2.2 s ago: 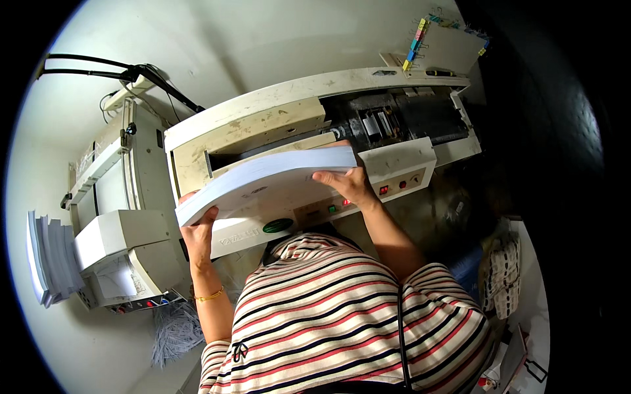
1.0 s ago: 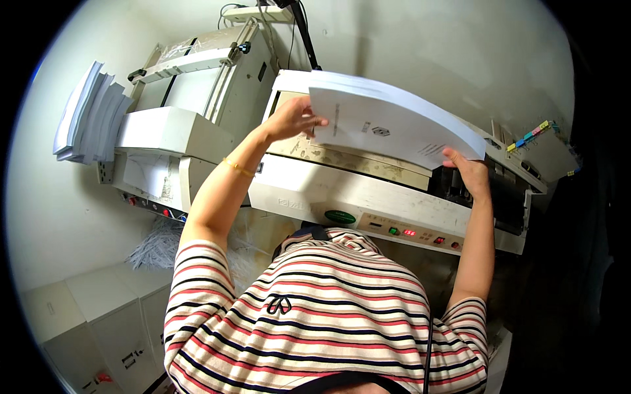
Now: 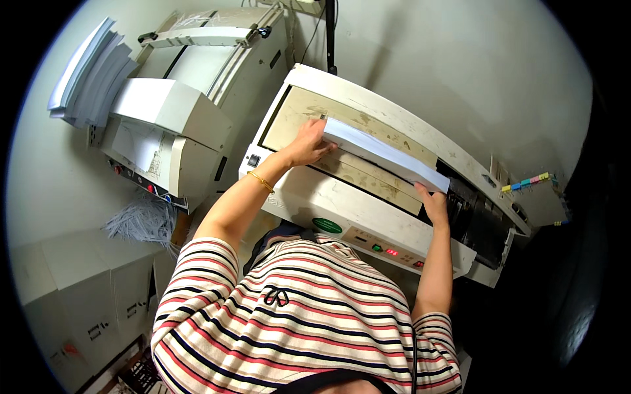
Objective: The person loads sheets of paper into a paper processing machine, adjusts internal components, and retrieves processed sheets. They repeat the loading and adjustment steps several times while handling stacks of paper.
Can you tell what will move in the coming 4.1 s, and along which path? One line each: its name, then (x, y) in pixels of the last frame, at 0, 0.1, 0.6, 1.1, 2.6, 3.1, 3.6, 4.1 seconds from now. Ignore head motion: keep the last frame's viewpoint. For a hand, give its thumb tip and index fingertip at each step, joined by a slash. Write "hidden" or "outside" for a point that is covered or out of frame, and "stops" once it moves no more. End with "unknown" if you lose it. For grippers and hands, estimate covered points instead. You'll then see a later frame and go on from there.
thick stack of white printed pages: (385, 156) (381, 155) (378, 152) (363, 148) (370, 146) (373, 147) (369, 145) (363, 144)
left hand: (333, 146)/(337, 127) (331, 144)/(334, 126) (325, 142)/(329, 126) (302, 140)/(300, 124) (270, 168)/(266, 162) (272, 168)/(268, 161) (269, 175)/(261, 159) (269, 182)/(262, 164)
right hand: (417, 185)/(421, 179) (414, 185)/(420, 178) (421, 183)/(429, 168) (375, 158)/(368, 131) (380, 153)/(374, 128) (382, 152)/(376, 128) (381, 151)/(375, 128) (377, 155)/(373, 130)

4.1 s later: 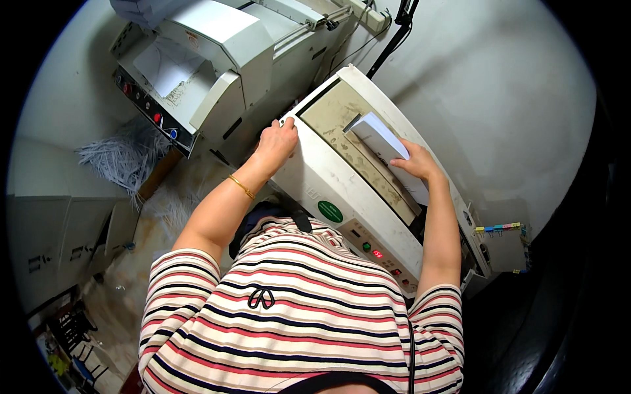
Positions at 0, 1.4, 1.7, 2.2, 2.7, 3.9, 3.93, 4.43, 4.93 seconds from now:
thick stack of white printed pages: (386, 150) (392, 148) (392, 147) (394, 149) (401, 153) (406, 161) stops
left hand: (287, 154)/(288, 134) (287, 154)/(288, 133) (287, 153)/(288, 134) (285, 155)/(288, 132) (284, 155)/(288, 130) (277, 146)/(287, 124) (277, 146)/(287, 124) (271, 128)/(280, 110) (274, 94)/(279, 78)
right hand: (392, 163)/(394, 143) (397, 157)/(400, 143) (396, 155)/(400, 142) (403, 167)/(407, 150) (427, 194)/(431, 178) (428, 200)/(447, 205) (427, 200)/(447, 205) (390, 253)/(404, 258) (258, 314)/(258, 322)

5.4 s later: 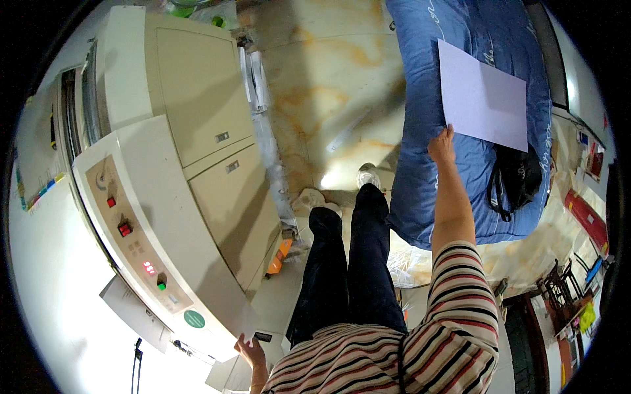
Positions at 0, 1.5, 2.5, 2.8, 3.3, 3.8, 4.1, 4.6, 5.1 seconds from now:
lavender cover sheet: (483, 98) (205, 377) (114, 167) (99, 106) (86, 103) (86, 107) (102, 85) (111, 76) (113, 79)
left hand: (252, 340)/(241, 334) (228, 260)/(241, 235) (172, 264)/(138, 222) (112, 274)/(106, 237) (67, 230)/(69, 209) (65, 204)/(68, 187) (71, 144)/(77, 115) (73, 95)/(77, 110) (101, 93)/(90, 122)
right hand: (433, 138)/(444, 125) (371, 300)/(362, 288) (341, 111)/(311, 127) outside (81, 43)/(98, 37) (70, 74)/(88, 63) (79, 67)/(93, 58) (84, 58)/(91, 55) (90, 59)/(96, 56)

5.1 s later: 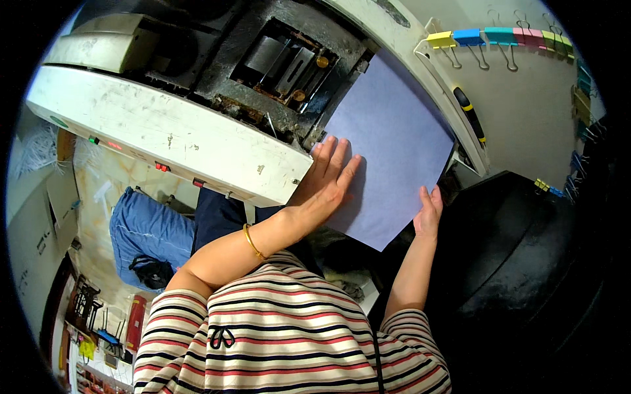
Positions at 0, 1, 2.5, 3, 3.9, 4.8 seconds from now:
left hand: (346, 194)/(359, 155) (346, 186)/(359, 148) (333, 179)/(352, 155) (335, 176)/(354, 157) (339, 178)/(353, 157) (338, 219)/(350, 208)
right hand: (423, 187)/(427, 176) (423, 178)/(424, 168) (378, 229)/(374, 224) (380, 232)/(375, 224) (380, 231)/(374, 225) (417, 241)/(411, 236)

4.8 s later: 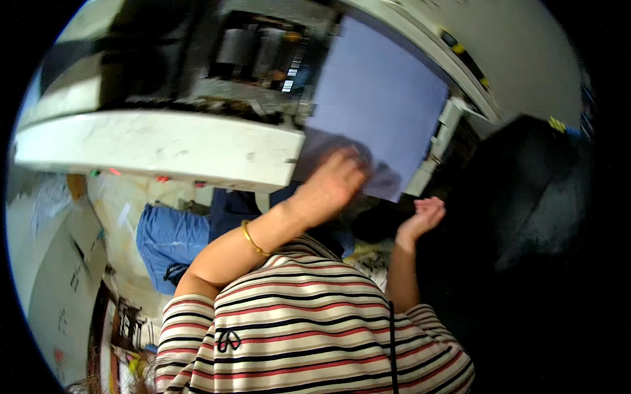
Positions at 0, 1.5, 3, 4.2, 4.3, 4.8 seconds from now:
lavender cover sheet: (377, 108) (340, 189) stops
right hand: (439, 203)/(432, 198) (130, 186)/(107, 167) unknown

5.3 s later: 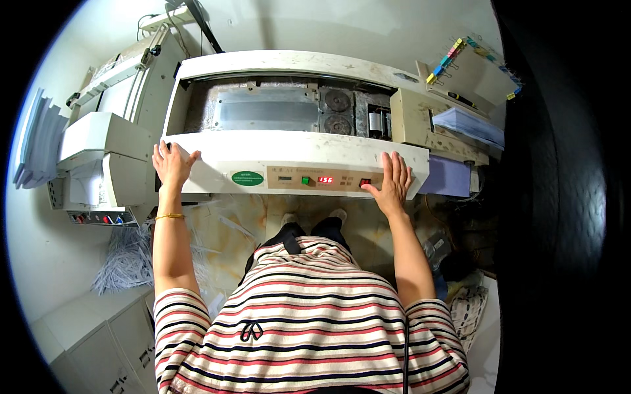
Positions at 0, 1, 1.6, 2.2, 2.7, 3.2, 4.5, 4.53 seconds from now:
left hand: (196, 152)/(172, 143) (252, 133)/(249, 121) (251, 133)/(250, 122) (251, 133)/(250, 122) (251, 133)/(251, 122) (251, 134)/(251, 123) (247, 134)/(246, 125) (246, 135)/(245, 126)
right hand: (365, 186)/(387, 154) (354, 124)/(360, 123) (359, 119)/(362, 119) (386, 107)/(389, 106) (390, 108)/(388, 109) (389, 109)/(388, 109) (405, 111)/(406, 94) (410, 112)/(410, 92)

